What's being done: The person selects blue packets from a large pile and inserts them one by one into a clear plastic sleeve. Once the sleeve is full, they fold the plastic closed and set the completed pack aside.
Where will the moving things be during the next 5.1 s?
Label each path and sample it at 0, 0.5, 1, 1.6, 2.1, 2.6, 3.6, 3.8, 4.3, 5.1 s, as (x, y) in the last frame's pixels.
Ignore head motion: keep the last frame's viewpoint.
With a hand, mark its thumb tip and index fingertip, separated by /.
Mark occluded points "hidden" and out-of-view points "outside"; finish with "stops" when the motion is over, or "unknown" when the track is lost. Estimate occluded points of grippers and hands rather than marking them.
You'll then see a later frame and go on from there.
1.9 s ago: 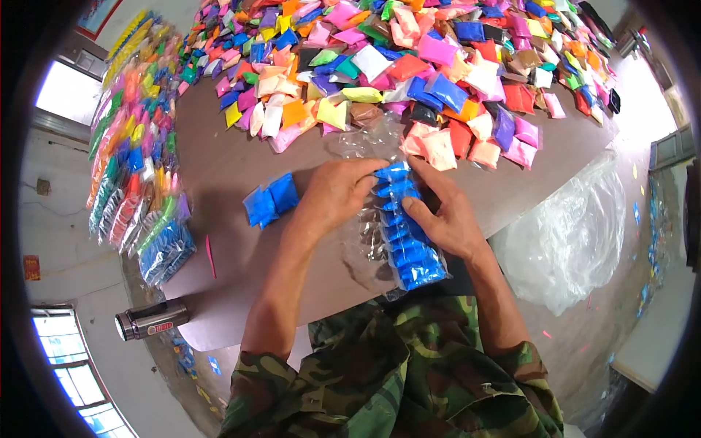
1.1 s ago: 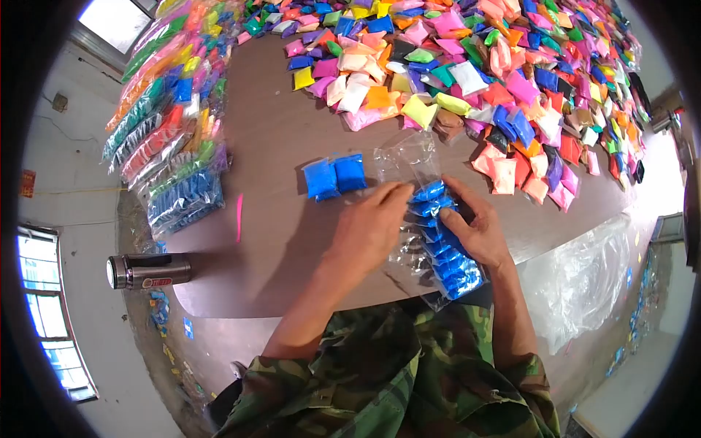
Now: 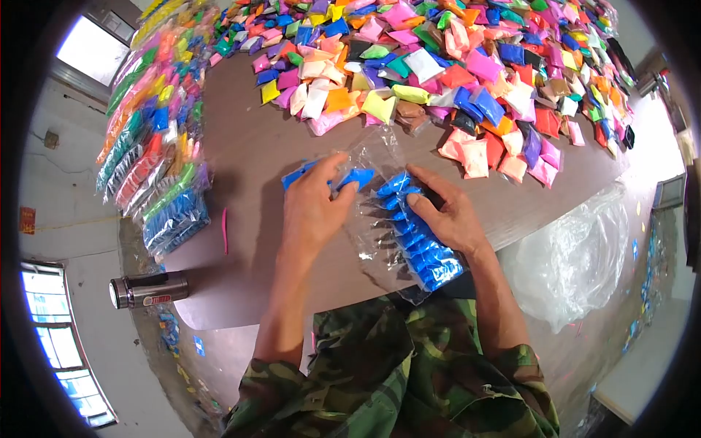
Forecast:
small blue packet: (355, 178) (388, 172) (393, 172) (392, 173) (392, 173) (392, 173) hidden hidden hidden hidden
small blue packet: (292, 181) (292, 181) (292, 181) (295, 197) (365, 169) (377, 166) (388, 159) (388, 160) (389, 159) hidden
small blue packet: (314, 166) (314, 166) (314, 166) (314, 166) (314, 166) (314, 166) (314, 166) (318, 178) (350, 154) (387, 150)
left hand: (353, 187)/(344, 167) (375, 185)/(371, 168) (378, 184)/(377, 167) (290, 199)/(282, 179) (354, 175)/(349, 160) (363, 178)/(360, 160) (337, 169)/(331, 152) (308, 177)/(301, 158) (336, 162)/(331, 149) (373, 163)/(372, 146)
right hand: (412, 200)/(413, 169) (409, 201)/(413, 168) (407, 199)/(409, 164) (407, 199)/(410, 165) (407, 199)/(412, 164) (407, 199)/(410, 163) (404, 201)/(414, 152) stops

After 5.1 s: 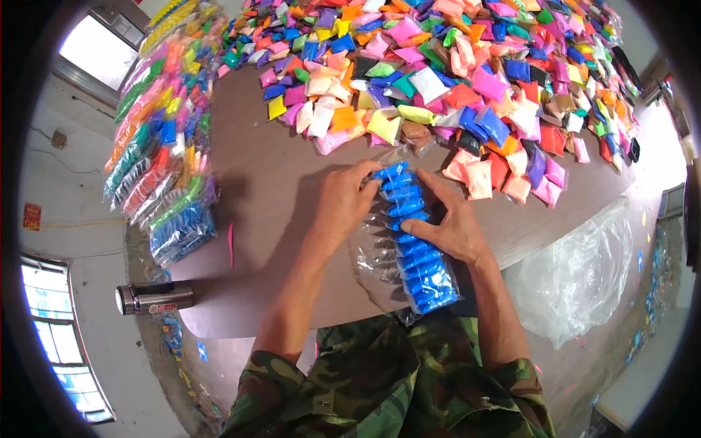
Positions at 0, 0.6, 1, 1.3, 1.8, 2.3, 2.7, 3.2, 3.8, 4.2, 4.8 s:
clear plastic sleeve of blue packets: (405, 238) (406, 236) (405, 236) (404, 238) (381, 249) (308, 268) (288, 270) (280, 271) (301, 263) stops
left hand: (377, 184)/(377, 168) (381, 181)/(380, 165) (378, 178)/(376, 162) (356, 201)/(347, 183) (365, 329)/(325, 290) (300, 282)/(285, 273) (266, 270)/(257, 267) (269, 299)/(237, 284) (291, 300)/(260, 283) (300, 295)/(263, 272) (312, 294)/(276, 259)
right hand: (404, 229)/(421, 171) (403, 228)/(419, 170) (402, 229)/(420, 170) (402, 229)/(421, 170) (406, 210)/(425, 177) (351, 243)/(372, 218) (349, 265)/(363, 242) (361, 236)/(355, 202) (350, 243)/(348, 209) (347, 257)/(335, 230) (313, 274)/(299, 250)

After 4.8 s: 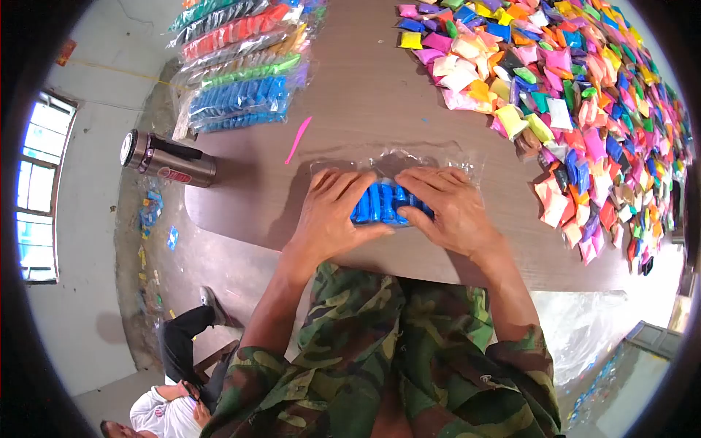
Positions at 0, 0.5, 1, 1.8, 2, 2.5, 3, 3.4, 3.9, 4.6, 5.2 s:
clear plastic sleeve of blue packets: (392, 197) (397, 202) (405, 203) (406, 200) (396, 200) (381, 202) (384, 203) (383, 204) (399, 201) (388, 201) (386, 198)
left hand: (382, 232)/(370, 177) (398, 234)/(390, 185) (399, 235)/(391, 193) (425, 198)/(425, 184) (424, 196)/(421, 186) (330, 210)/(321, 186) (343, 233)/(333, 184) (343, 239)/(332, 190) (382, 235)/(358, 184) (371, 199)/(365, 193) (371, 200)/(363, 200)
right hand: (405, 213)/(405, 181) (407, 202)/(410, 193) (447, 197)/(449, 175) (445, 190)/(453, 190) (446, 189)/(449, 189) (445, 189)/(447, 186) (444, 189)/(446, 187) (444, 189)/(444, 188) (453, 185)/(449, 186) (422, 192)/(424, 182) (422, 185)/(425, 184)

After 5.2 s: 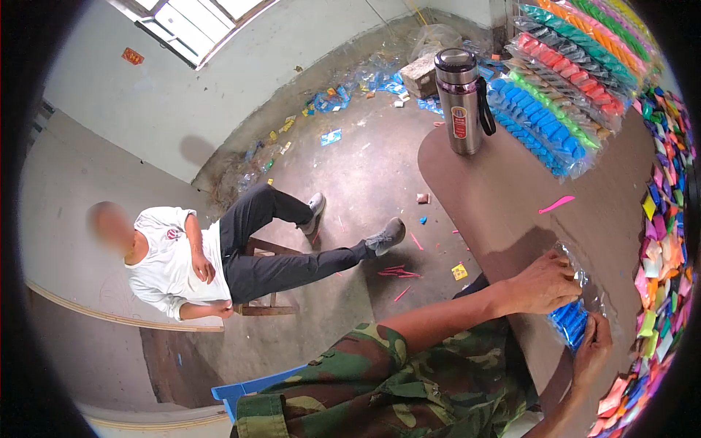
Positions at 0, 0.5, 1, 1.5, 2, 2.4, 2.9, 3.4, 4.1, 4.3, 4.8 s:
clear plastic sleeve of blue packets: (573, 307) (571, 305) (572, 305) (578, 316) (581, 326) (583, 327) (583, 327) (579, 320) (580, 327) (576, 325) (586, 330)
left hand: (572, 301)/(567, 295) (572, 301)/(564, 297) (571, 300)/(564, 294) (572, 292)/(571, 287) (572, 294)/(571, 290) (574, 295)/(573, 292) (573, 295)/(571, 292) (573, 294)/(570, 290) (575, 296)/(571, 290) (574, 297)/(569, 291) (568, 272)/(583, 254)
right hand: (593, 319)/(592, 319) (590, 316)/(594, 308) (588, 311)/(587, 309) (591, 310)/(591, 313) (571, 314)/(580, 302) (599, 347)/(607, 340) (600, 350)/(606, 346) (590, 334)/(594, 330) (594, 331)/(602, 320) (580, 324)/(585, 315) (568, 349)/(581, 339)

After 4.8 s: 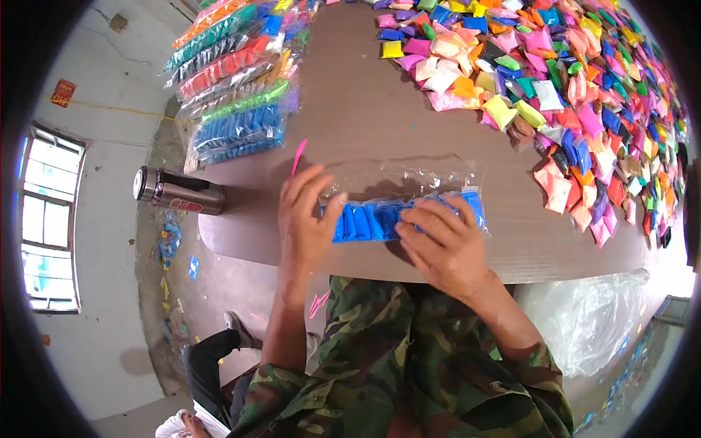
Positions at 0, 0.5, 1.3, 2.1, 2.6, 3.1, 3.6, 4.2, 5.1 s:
left hand: (336, 199)/(326, 176) (355, 177)/(355, 170) (348, 231)/(352, 222) (356, 251)/(356, 228) (356, 248)/(355, 227) (352, 246)/(362, 221) (355, 245)/(367, 222) (351, 247)/(352, 222) (337, 248)/(326, 227)
right hand: (410, 243)/(403, 228) (391, 244)/(379, 219) (391, 240)/(380, 221) (405, 251)/(400, 235) (467, 199)/(465, 185) (474, 215)/(464, 202) (461, 231)/(465, 202) (461, 227)/(467, 205) (468, 224)/(474, 198)

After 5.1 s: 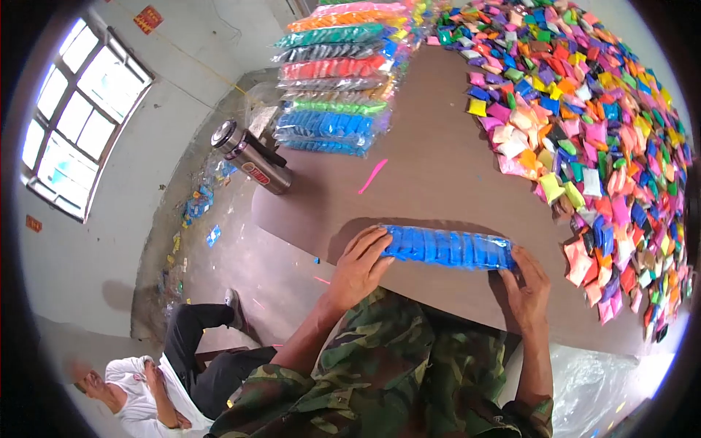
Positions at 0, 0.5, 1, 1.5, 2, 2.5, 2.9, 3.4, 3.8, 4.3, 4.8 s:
clear plastic sleeve of blue packets: (447, 247) (443, 259) (447, 251) (445, 246) (443, 244) (442, 244) (435, 239) (386, 140) (336, 104) (331, 110) (331, 108)
left hand: (390, 260)/(389, 239) (385, 225)/(375, 219) (390, 240)/(380, 223) (384, 235)/(379, 218) (384, 229)/(378, 214) (383, 229)/(379, 215) (382, 236)/(376, 206) (322, 145)/(329, 115) (280, 107)/(288, 85) (287, 104)/(286, 95) (325, 100)/(312, 91)
right hand: (503, 272)/(515, 251) (511, 268)/(524, 251) (503, 261)/(516, 250) (505, 260)/(515, 249) (503, 264)/(514, 255) (498, 268)/(508, 259) (498, 267)/(507, 257) (458, 167)/(466, 165) (377, 109)/(387, 114) (363, 115)/(371, 118) (368, 113)/(372, 120)

